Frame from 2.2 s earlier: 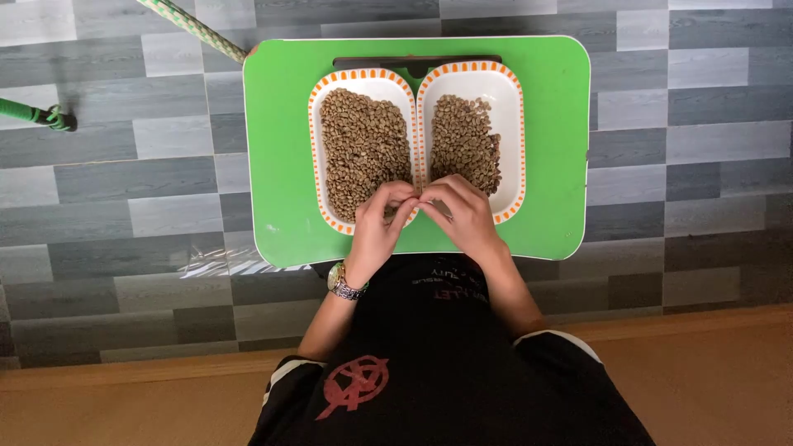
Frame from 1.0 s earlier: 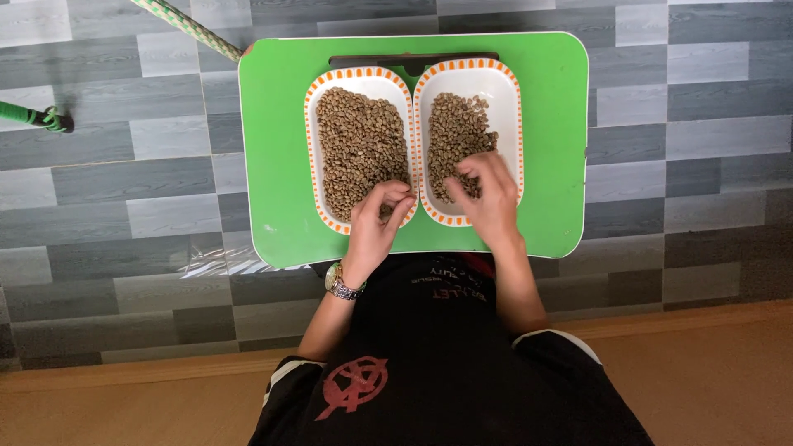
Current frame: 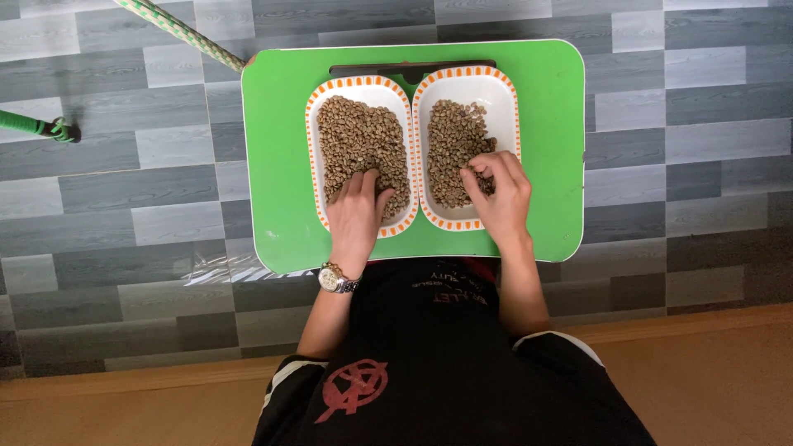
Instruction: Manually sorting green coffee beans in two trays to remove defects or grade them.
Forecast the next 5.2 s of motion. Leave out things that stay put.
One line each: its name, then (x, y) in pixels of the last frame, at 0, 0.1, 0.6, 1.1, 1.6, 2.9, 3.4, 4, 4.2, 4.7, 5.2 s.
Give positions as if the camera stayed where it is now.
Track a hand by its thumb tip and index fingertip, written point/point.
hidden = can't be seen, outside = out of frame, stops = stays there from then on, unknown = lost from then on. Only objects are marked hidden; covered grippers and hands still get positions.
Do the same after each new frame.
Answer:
green coffee bean: hidden hidden (380, 179) (413, 195) hidden hidden hidden hidden hidden hidden hidden
left hand: (394, 190)/(376, 176) (391, 185)/(380, 178) (382, 181)/(379, 182) (408, 193)/(410, 191) (406, 194)/(410, 191) (418, 200)/(416, 194) (409, 196)/(410, 196) (413, 202)/(402, 213) (416, 204)/(403, 214) (393, 192)/(395, 190) (384, 207)/(385, 193)
right hand: (466, 169)/(472, 165) (463, 170)/(468, 167) (436, 187)/(438, 185) (410, 198)/(413, 193) (452, 176)/(452, 177) (415, 195)/(417, 197) (455, 167)/(463, 148) (408, 209)/(409, 203) (411, 205)/(414, 203) (408, 197)/(413, 193) (384, 207)/(385, 201)

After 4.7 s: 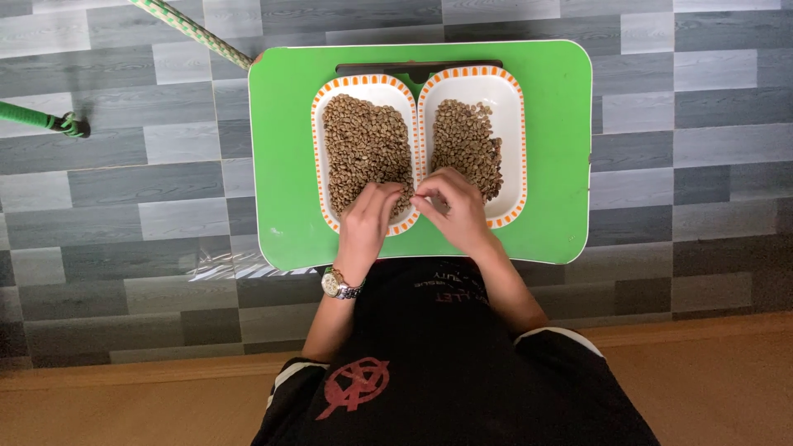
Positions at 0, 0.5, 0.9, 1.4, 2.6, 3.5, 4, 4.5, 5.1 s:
left hand: (399, 193)/(401, 190) (390, 207)/(391, 193) (380, 201)/(363, 189) (372, 194)/(370, 187) (369, 193)/(373, 191) (378, 197)/(378, 197) (389, 195)/(386, 194) (392, 193)/(389, 195) (396, 197)/(398, 201)
right hand: (414, 197)/(419, 193) (390, 207)/(391, 201) (439, 180)/(437, 180) (473, 170)/(475, 155) (382, 189)/(387, 185) (386, 192)/(390, 194) (393, 192)/(393, 193) (422, 189)/(421, 189) (458, 170)/(460, 165)

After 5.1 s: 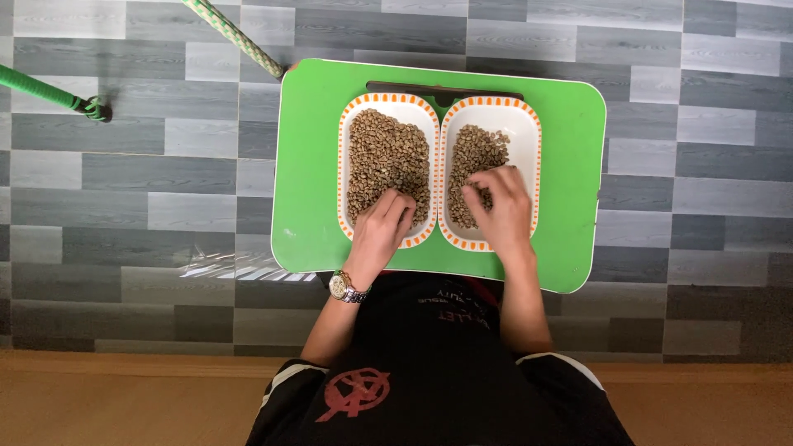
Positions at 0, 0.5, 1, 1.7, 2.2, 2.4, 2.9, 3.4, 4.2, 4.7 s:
green coffee bean: hidden hidden hidden hidden hidden hidden hidden (401, 197) (416, 205) (428, 202)
left hand: (410, 203)/(412, 208) (421, 208)/(420, 206) (403, 197)/(388, 186) (398, 194)/(398, 189) (402, 198)/(396, 195) (400, 198)/(394, 195) (402, 199)/(395, 196) (403, 198)/(396, 197) (422, 204)/(415, 206) (420, 202)/(415, 203)
right hand: (470, 185)/(472, 181) (416, 211)/(426, 211) (454, 196)/(455, 193) (468, 190)/(467, 189) (472, 187)/(468, 184) (468, 190)/(467, 186) (462, 190)/(463, 187) (459, 191)/(460, 188) (417, 207)/(423, 205) (432, 202)/(435, 202)

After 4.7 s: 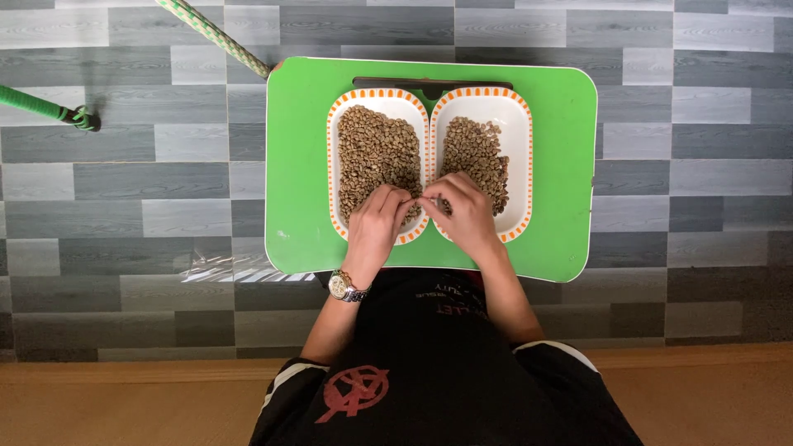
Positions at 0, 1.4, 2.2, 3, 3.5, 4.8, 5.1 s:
left hand: (411, 198)/(407, 200) (421, 200)/(412, 183) (420, 194)/(414, 186) (413, 188)/(412, 181) (408, 187)/(409, 186) (430, 204)/(421, 214) (418, 198)/(421, 192)
right hand: (424, 198)/(427, 198) (463, 185)/(461, 182) (464, 186)/(480, 159) (447, 196)/(464, 167) (446, 197)/(463, 169) (426, 204)/(432, 209) (448, 179)/(445, 175)

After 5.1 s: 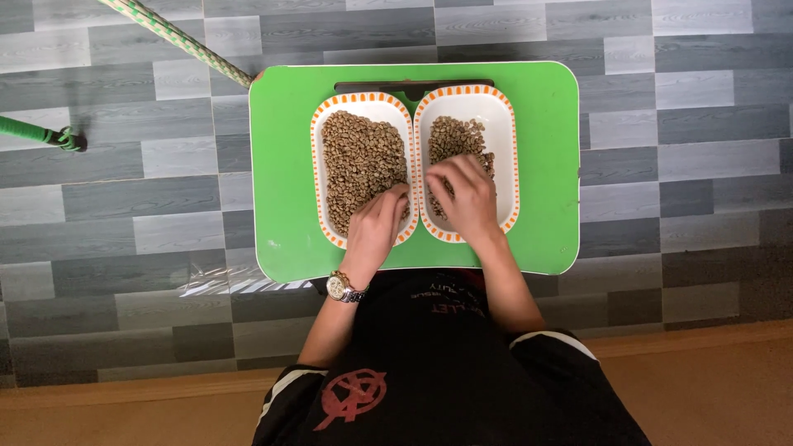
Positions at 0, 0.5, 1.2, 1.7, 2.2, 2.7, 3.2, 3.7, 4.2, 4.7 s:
green coffee bean: hidden hidden hidden hidden hidden (387, 189) (392, 193) (394, 197) (444, 169) hidden
left hand: (403, 197)/(405, 191) (400, 198)/(404, 193) (393, 196)/(376, 184) (385, 195)/(378, 187) (383, 192)/(378, 191) (387, 190)/(384, 192) (392, 195)/(391, 192) (391, 197)/(391, 197) (395, 200)/(395, 200) (404, 212)/(405, 212)
right hand: (432, 176)/(430, 173) (410, 205)/(409, 196) (444, 175)/(444, 174) (441, 178)/(445, 178) (437, 182)/(441, 181) (430, 188)/(428, 185) (396, 196)/(391, 190) (399, 199)/(397, 193) (447, 170)/(450, 169) (408, 210)/(401, 203)

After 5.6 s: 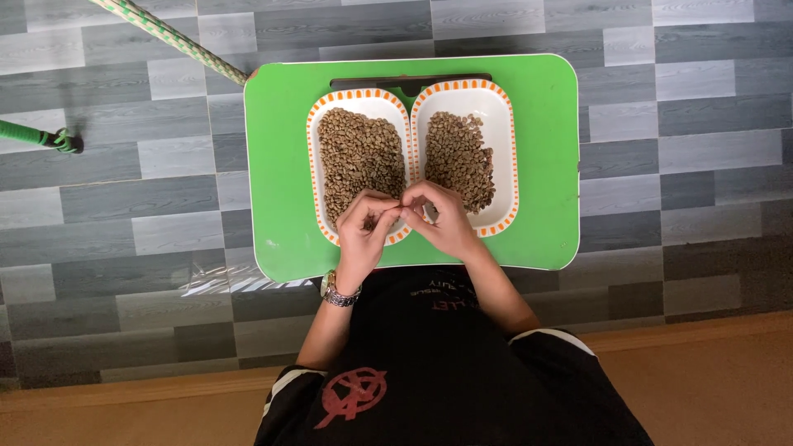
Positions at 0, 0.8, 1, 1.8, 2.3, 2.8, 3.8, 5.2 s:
green coffee bean: (401, 204) (438, 177) hidden hidden hidden hidden hidden hidden
left hand: (399, 208)/(399, 205) (399, 209)/(398, 207) (402, 210)/(399, 208) (405, 208)/(406, 213) (404, 210)/(404, 215) (404, 205)/(406, 206) (392, 206)/(389, 187) (407, 209)/(402, 192)
right hand: (401, 209)/(401, 204) (440, 176)/(444, 177) (447, 170)/(451, 174) (407, 206)/(407, 207) (409, 207)/(409, 209) (416, 200)/(417, 201) (399, 216)/(397, 205) (426, 191)/(426, 189)

